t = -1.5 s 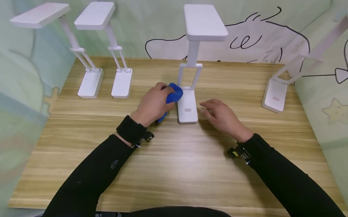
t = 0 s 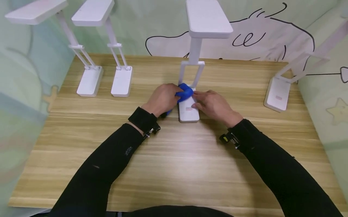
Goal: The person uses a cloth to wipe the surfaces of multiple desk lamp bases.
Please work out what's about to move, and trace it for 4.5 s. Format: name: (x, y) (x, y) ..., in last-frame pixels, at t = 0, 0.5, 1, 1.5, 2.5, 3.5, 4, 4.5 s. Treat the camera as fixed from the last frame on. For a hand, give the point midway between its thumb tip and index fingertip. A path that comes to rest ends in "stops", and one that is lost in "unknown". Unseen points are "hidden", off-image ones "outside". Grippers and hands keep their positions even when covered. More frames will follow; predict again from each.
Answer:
blue cleaning cloth: (182, 95) (182, 95) (183, 103) (182, 98) (171, 85) (173, 92) (170, 110) (173, 116)
left hand: (185, 95) (185, 95) (185, 104) (186, 98) (175, 82) (178, 85) (178, 97) (180, 104)

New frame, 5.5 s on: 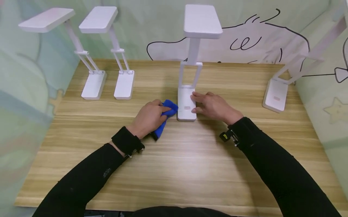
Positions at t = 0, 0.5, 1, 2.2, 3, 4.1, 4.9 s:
blue cleaning cloth: (166, 115) (184, 106) (173, 130) (193, 113) (214, 113) (211, 113) (210, 114)
white folding desk lamp: (191, 64) (191, 64) (191, 64) (191, 64) (192, 64) (154, 48) (150, 46)
left hand: (173, 112) (187, 107) (182, 127) (178, 108) (194, 113) (162, 95) (160, 94)
right hand: (196, 104) (195, 104) (196, 104) (198, 109) (222, 111) stops

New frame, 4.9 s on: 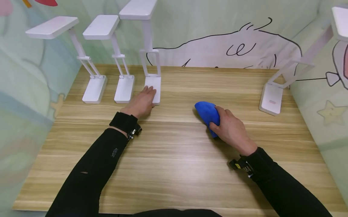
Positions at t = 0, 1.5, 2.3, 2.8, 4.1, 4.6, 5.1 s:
blue cleaning cloth: (208, 116) (167, 126) (167, 127) (167, 127) (161, 126) (161, 122) (163, 118)
white folding desk lamp: (304, 62) (304, 62) (303, 63) (289, 62) (214, 67) (201, 69) (198, 70)
left hand: (159, 97) (170, 119) (169, 120) (169, 121) (164, 120) (163, 115) (165, 111)
right hand: (217, 115) (250, 98) (264, 104) (255, 103) (203, 112) (191, 115) (190, 114)

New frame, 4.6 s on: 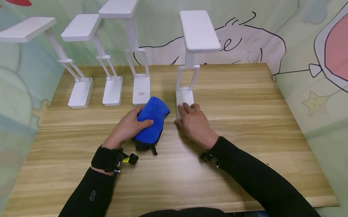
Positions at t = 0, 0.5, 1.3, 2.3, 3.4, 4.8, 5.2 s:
blue cleaning cloth: (152, 122) (154, 118) (192, 107) (185, 96) (192, 104) (184, 87) (184, 94)
left hand: (154, 115) (155, 111) (174, 113) (186, 114) (184, 112) (183, 110) (183, 109)
right hand: (182, 114) (181, 113) (194, 97) (185, 96) (191, 102) (185, 88) (187, 96)

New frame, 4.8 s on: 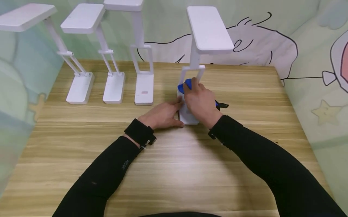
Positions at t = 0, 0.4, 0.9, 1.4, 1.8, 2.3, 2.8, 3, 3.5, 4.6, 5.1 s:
blue cleaning cloth: (190, 88) (189, 94) (190, 96) (197, 103) (201, 116) (197, 114) (193, 119) (200, 122) (193, 123) (205, 127) (199, 115)
right hand: (191, 89) (193, 97) (188, 97) (193, 103) (197, 112) (195, 115) (192, 123) (199, 126) (191, 124) (201, 119) (195, 111)

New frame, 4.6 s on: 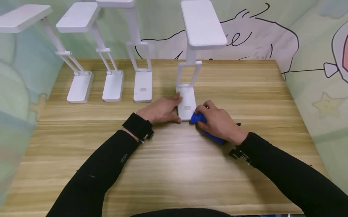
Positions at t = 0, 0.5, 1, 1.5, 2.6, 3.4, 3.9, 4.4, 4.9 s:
blue cleaning cloth: (203, 124) (197, 111) (196, 104) (200, 94) (200, 104) (198, 103) (202, 112) (200, 118) (214, 104)
right hand: (200, 116) (194, 108) (195, 100) (202, 89) (198, 99) (196, 98) (197, 106) (197, 114) (211, 100)

